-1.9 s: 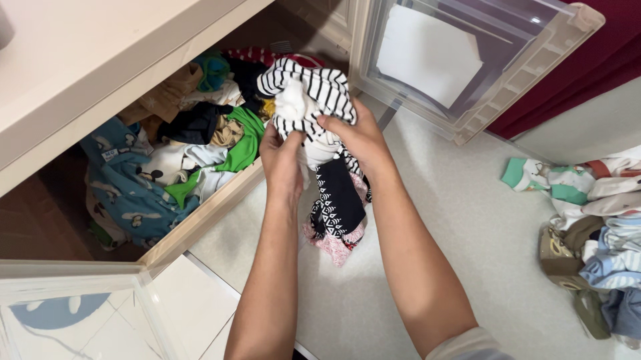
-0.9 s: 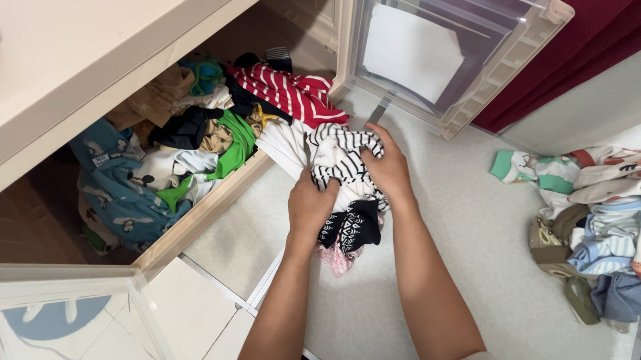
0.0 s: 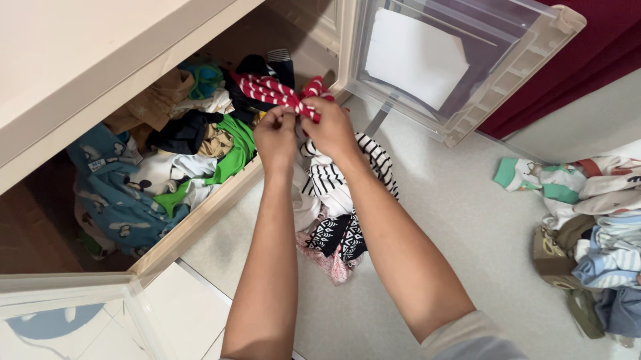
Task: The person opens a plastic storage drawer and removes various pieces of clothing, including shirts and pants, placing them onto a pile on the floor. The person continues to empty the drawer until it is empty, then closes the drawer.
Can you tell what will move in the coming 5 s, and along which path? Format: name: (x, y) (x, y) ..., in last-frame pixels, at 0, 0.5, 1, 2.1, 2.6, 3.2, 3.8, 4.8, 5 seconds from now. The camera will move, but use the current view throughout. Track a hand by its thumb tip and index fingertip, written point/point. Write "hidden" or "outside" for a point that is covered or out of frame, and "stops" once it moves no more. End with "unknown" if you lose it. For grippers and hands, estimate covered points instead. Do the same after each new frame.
black-and-white striped clothes bundle: (340, 185) (340, 185) (340, 185) (381, 218) (508, 266) (630, 174) (598, 174) (582, 173) (582, 173)
red shirt with white stripes: (285, 96) (355, 133) (358, 198) (453, 217) (583, 227) (610, 190) (546, 182) (528, 193) (528, 193)
tan spotted, yellow and white clothes bundle: (216, 142) (216, 142) (216, 142) (216, 142) (216, 142) (216, 142) (216, 142) (216, 142) (281, 114)
left hand: (290, 109)/(292, 110) (340, 133)/(344, 136) (344, 205)/(338, 199) (433, 239)/(405, 201) (554, 272)/(527, 214) (550, 195)/(550, 158) (521, 208)/(527, 164) (279, 151)/(269, 117) (279, 141)/(261, 112)
right hand: (304, 117)/(303, 100) (371, 127)/(375, 139) (370, 199)/(376, 167) (441, 235)/(464, 197) (565, 247)/(578, 232) (591, 224)/(634, 191) (537, 220)/(579, 185) (308, 172)/(318, 107) (289, 165)/(288, 97)

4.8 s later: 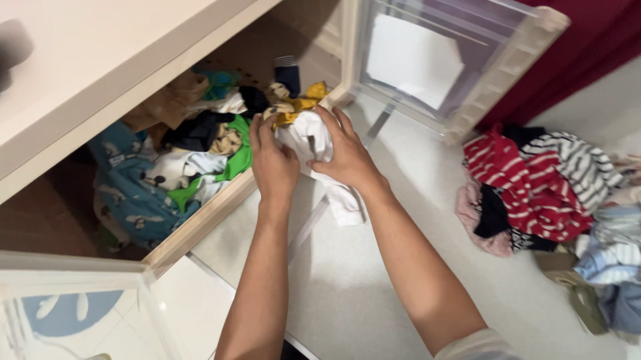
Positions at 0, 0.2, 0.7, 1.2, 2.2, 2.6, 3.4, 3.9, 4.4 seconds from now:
tan spotted, yellow and white clothes bundle: (292, 112) (287, 112) (284, 111) (283, 93) (303, 159) (305, 167) (320, 177) (336, 192) (361, 201)
left hand: (283, 148)/(273, 115) (282, 139)/(265, 111) (276, 131)/(273, 121) (289, 103)/(279, 90) (331, 188)/(305, 171) (352, 191)/(350, 190) (322, 182)/(298, 164) (326, 160)/(310, 147) (345, 213)/(319, 175)
right hand: (310, 168)/(319, 106) (292, 161)/(291, 97) (291, 138)/(289, 118) (300, 100)/(310, 94) (367, 183)/(358, 152) (338, 153)/(361, 125) (313, 168)/(332, 131) (360, 119)/(357, 112) (387, 171)/(394, 149)

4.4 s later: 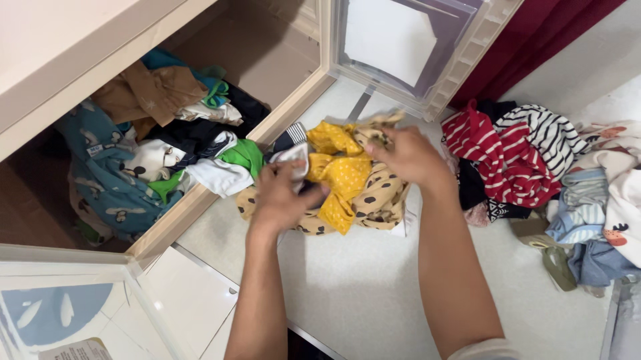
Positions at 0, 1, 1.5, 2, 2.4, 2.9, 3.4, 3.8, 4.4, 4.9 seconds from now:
tan spotted, yellow and white clothes bundle: (343, 180) (507, 182) outside outside outside outside (602, 181) stops
left hand: (328, 193)/(300, 156) (445, 213)/(421, 163) (614, 198)/(612, 125) outside outside (612, 208)/outside (438, 176)/(452, 168) (285, 152)/(291, 137) (190, 140)/(161, 119) (175, 142)/(123, 111)
right hand: (366, 149)/(372, 129) (456, 176)/(466, 145) outside outside outside outside (475, 150)/(473, 136) (347, 139)/(342, 123) (208, 128)/(201, 101) (151, 121)/(170, 87)

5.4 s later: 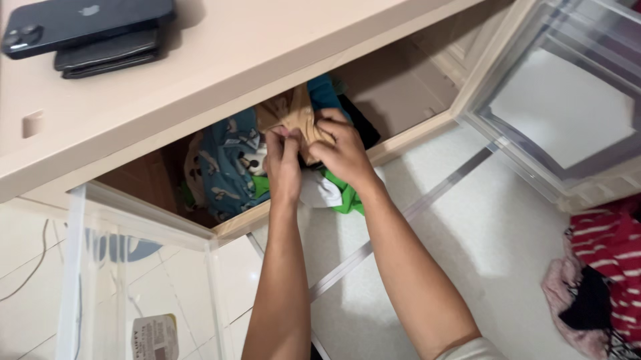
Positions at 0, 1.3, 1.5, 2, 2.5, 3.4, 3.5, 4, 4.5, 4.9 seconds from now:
blue printed and tan clothes bundle: (265, 145) (305, 136) (347, 135) (508, 191) (489, 254) (496, 322) stops
cream garment with tan prints: hidden hidden hidden (352, 156) (352, 156) (534, 323) (555, 338) outside (558, 297) (498, 279)
left hand: (293, 133)/(287, 132) (321, 145)/(313, 135) (365, 149)/(335, 123) (492, 216)/(484, 157) (405, 207)/(423, 171) (568, 249)/(588, 249) (580, 252)/(592, 247) (522, 273)/(510, 263) (494, 220)/(482, 226) (455, 228)/(442, 229)
right hand: (314, 147)/(310, 132) (326, 132)/(322, 128) (367, 129)/(361, 122) (530, 170)/(521, 153) (533, 226)/(547, 215) (486, 268)/(504, 229) (503, 274)/(503, 240) outside (543, 248)/(540, 226) (475, 244)/(479, 233)

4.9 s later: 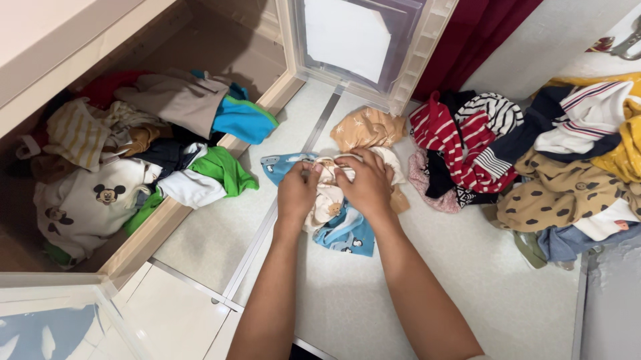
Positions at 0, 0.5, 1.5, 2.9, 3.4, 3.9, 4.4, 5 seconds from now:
blue printed and tan clothes bundle: (346, 225) (346, 225) (346, 225) (346, 225) (362, 250) (489, 219) (501, 189) (474, 202)
cream garment with tan prints: (333, 188) (323, 189) (323, 189) (323, 189) (352, 237) (531, 197) (557, 156) (621, 93)
taupe and turquoise clothes bundle: (198, 106) (198, 106) (214, 97) (344, 163) (350, 171) (501, 118) (519, 87) (489, 119)
left hand: (318, 167)/(313, 173) (246, 140)/(230, 119) (227, 120)/(212, 106) (314, 161)/(296, 141) (352, 180)/(340, 154) (519, 142)/(515, 97) (540, 123)/(557, 64) (518, 179)/(532, 101)
right hand: (337, 172)/(338, 163) (280, 135)/(287, 102) (215, 102)/(224, 97) (374, 178)/(400, 134) (368, 213)/(387, 158) (544, 133)/(577, 118) (585, 121)/(619, 71) (544, 119)/(558, 98)

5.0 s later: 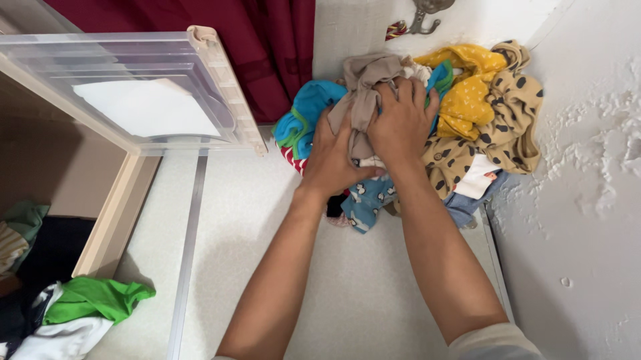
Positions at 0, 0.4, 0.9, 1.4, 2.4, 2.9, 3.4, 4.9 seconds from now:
blue printed and tan clothes bundle: (368, 200) (368, 186) (366, 193) (374, 177) stops
yellow-striped, brown and red clothes bundle: (10, 250) (10, 250) (10, 250) (10, 250) (10, 250) outside outside (153, 223)
left hand: (380, 174)/(351, 103) (363, 138)/(352, 104) (359, 169)/(339, 126) (281, 215)/(276, 194) outside outside outside (81, 265)/(56, 260)
right hand: (377, 109)/(378, 87) (364, 117)/(368, 83) (360, 119)/(372, 95) (286, 176)/(282, 152) outside outside outside (143, 207)/(124, 179)

